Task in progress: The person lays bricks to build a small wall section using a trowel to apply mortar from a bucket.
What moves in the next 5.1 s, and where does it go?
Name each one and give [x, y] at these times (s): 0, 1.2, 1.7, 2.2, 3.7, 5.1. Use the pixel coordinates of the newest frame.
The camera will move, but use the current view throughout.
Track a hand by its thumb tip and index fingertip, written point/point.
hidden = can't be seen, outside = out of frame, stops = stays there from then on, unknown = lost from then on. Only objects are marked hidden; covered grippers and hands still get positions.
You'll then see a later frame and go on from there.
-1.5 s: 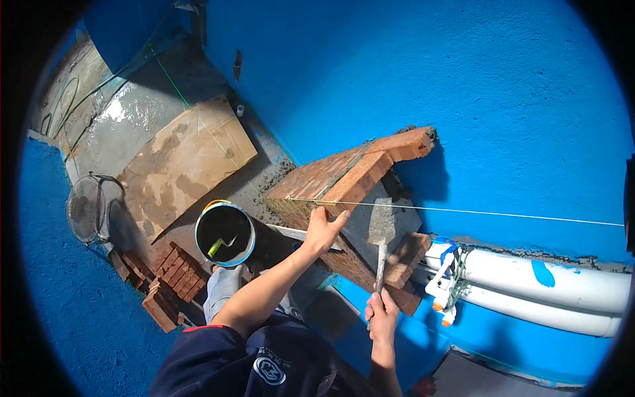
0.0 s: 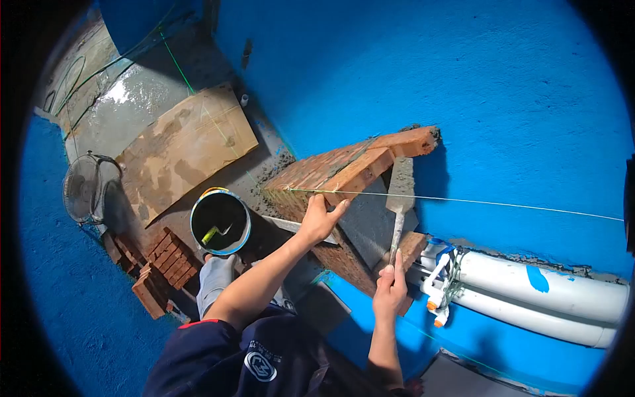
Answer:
all-metal bricklaying cleaver trowel: [400, 208] [372, 247] [277, 231] [287, 181] [276, 181] [242, 239]
left hand: [346, 203]/[337, 200] [337, 221]/[316, 216] [286, 259]/[283, 261] [283, 194]/[283, 197] [270, 203]/[277, 203] [175, 243]/[172, 251]
right hand: [387, 265]/[395, 251] [355, 297]/[350, 301] [271, 300]/[277, 288] [311, 344]/[312, 347] [298, 295]/[297, 291] [251, 272]/[255, 279]

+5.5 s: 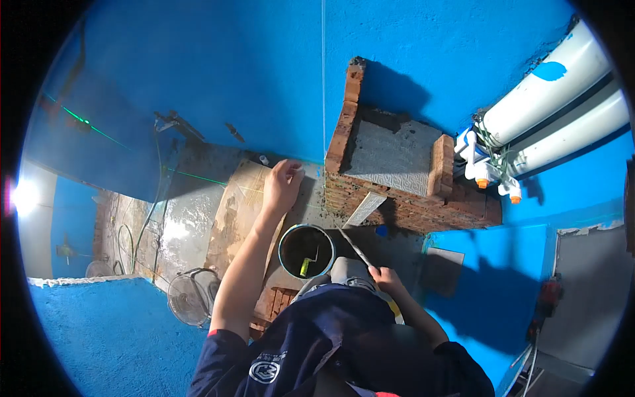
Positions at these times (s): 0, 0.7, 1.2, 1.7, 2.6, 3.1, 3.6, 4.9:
all-metal bricklaying cleaver trowel: [358, 250] [379, 184] [400, 168] [407, 150] [289, 269] [314, 359] [314, 357] hidden
green-handled square trowel: [311, 261] [311, 261] [311, 261] [311, 261] [311, 261] [311, 261] [321, 262] [352, 194]
left hand: [301, 175]/[298, 169] [335, 171]/[324, 159] [326, 182]/[308, 169] [345, 222]/[341, 219] [290, 290]/[288, 292] [323, 366]/[325, 372] [324, 337]/[327, 338] [273, 298]/[276, 299]
right hand: [370, 267]/[376, 274] [390, 218]/[385, 234] [400, 200]/[393, 209] [407, 174]/[403, 181] [350, 247]/[353, 249] [319, 270]/[325, 271] [317, 275]/[318, 278] [342, 201]/[340, 210]

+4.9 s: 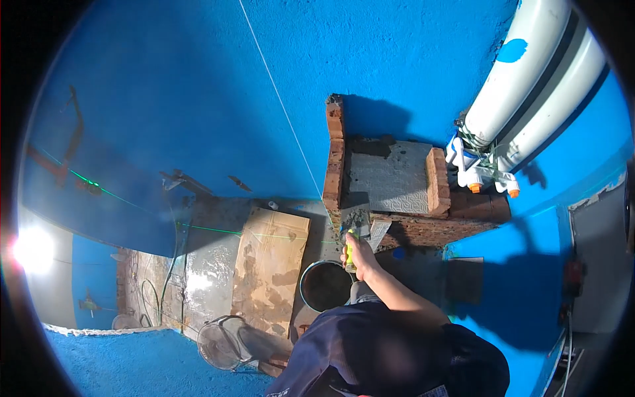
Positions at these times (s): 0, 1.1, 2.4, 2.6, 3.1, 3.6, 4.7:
all-metal bricklaying cleaver trowel: hidden hidden hidden hidden [309, 337] [315, 357] [325, 360]
green-handled square trowel: [354, 226] [357, 185] [387, 195] [394, 182] [387, 164] [387, 202] [371, 240]
left hand: [297, 335]/[301, 335] [315, 290]/[317, 294] [342, 249]/[342, 255] [345, 246]/[344, 254] [319, 314]/[320, 320] [325, 359]/[327, 365] [331, 363]/[334, 368]
right hand: [347, 234]/[346, 244] [352, 194]/[350, 202] [389, 210]/[387, 220] [394, 194]/[392, 205] [382, 172]/[381, 181] [403, 213]/[402, 221] [392, 259]/[396, 262]

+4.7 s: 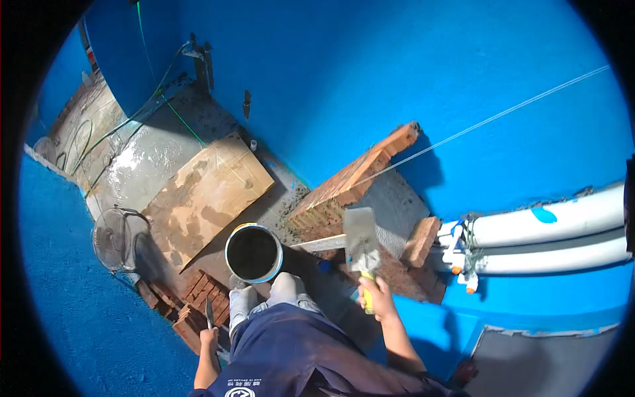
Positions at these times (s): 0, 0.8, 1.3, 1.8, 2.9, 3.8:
all-metal bricklaying cleaver trowel: [210, 322] [329, 185] stops
green-handled square trowel: [363, 253] [388, 208] [387, 209] [408, 196] [409, 192] [385, 197]
left hand: [215, 328]/[215, 334] [357, 211]/[335, 192] [358, 208]/[343, 195] stops
right hand: [362, 278]/[361, 282] [399, 215]/[390, 220] [395, 215]/[387, 220] [389, 224]/[396, 223] [389, 224]/[398, 221] [391, 201]/[385, 208]

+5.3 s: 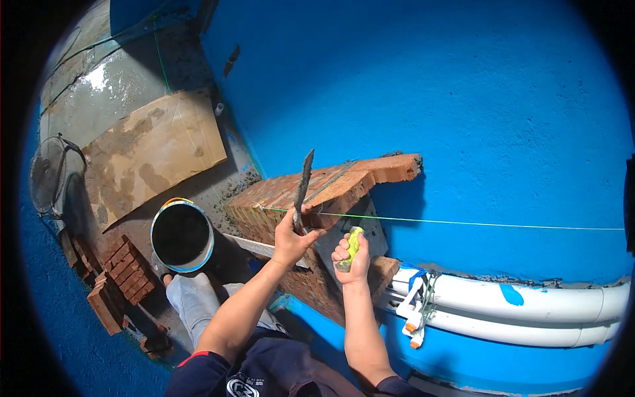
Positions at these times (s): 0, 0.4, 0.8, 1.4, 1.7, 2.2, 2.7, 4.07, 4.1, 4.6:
all-metal bricklaying cleaver trowel: [301, 197] [301, 197] [301, 197] [222, 212] [235, 222] [286, 204] [285, 202] [280, 201] [279, 200] [276, 194]
green-handled square trowel: [354, 229] [354, 225] [355, 228] [355, 259] [422, 238] [394, 182] [366, 162] [401, 153] [404, 149] [446, 218]
left hand: [321, 231]/[308, 211] [321, 231]/[308, 210] [321, 231]/[308, 211] [240, 233]/[234, 231] [259, 237]/[249, 247] [319, 220]/[300, 227] [318, 220]/[299, 226] [314, 222]/[295, 227] [313, 221]/[295, 226] [304, 217]/[287, 220]
right hand: [362, 234]/[349, 237] [363, 227]/[350, 231] [362, 232]/[349, 235] [365, 270]/[352, 276] [423, 278]/[425, 273] [420, 224]/[426, 211] [399, 186]/[402, 170] [417, 125]/[421, 134] [428, 125]/[429, 133] [478, 237]/[469, 230]

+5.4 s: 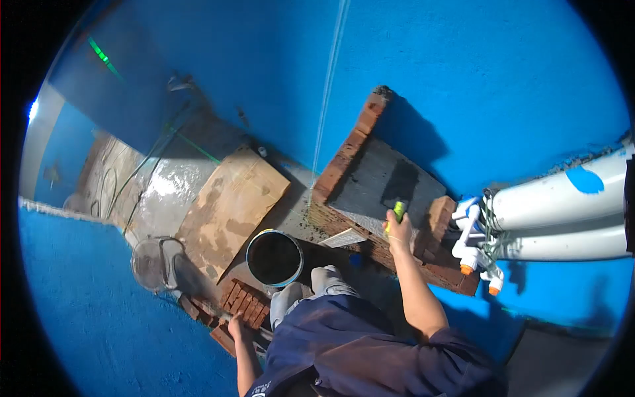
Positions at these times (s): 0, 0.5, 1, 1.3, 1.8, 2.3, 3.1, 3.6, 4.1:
all-metal bricklaying cleaver trowel: [228, 318] [241, 318] [227, 268] [305, 261] [270, 310] [274, 309] [284, 330] [278, 335] [276, 328]
green-handled square trowel: [400, 197] [397, 194] [397, 194] [397, 194] [397, 194] [397, 194] [330, 265] [292, 255] [278, 265]
left hand: [238, 310]/[239, 314] [235, 313]/[241, 315] [243, 271]/[256, 276] [293, 295]/[288, 280] [286, 315]/[293, 317] [280, 313]/[288, 312] [285, 322]/[290, 326] [286, 335]/[292, 339] [284, 329]/[290, 333]
right hand: [389, 211]/[391, 216] [380, 255]/[375, 259] [277, 306]/[276, 288] [303, 289]/[306, 289] [292, 329]/[296, 322] [308, 279]/[311, 275] [340, 287]/[344, 288] [282, 263]/[288, 260] [281, 262]/[290, 257]

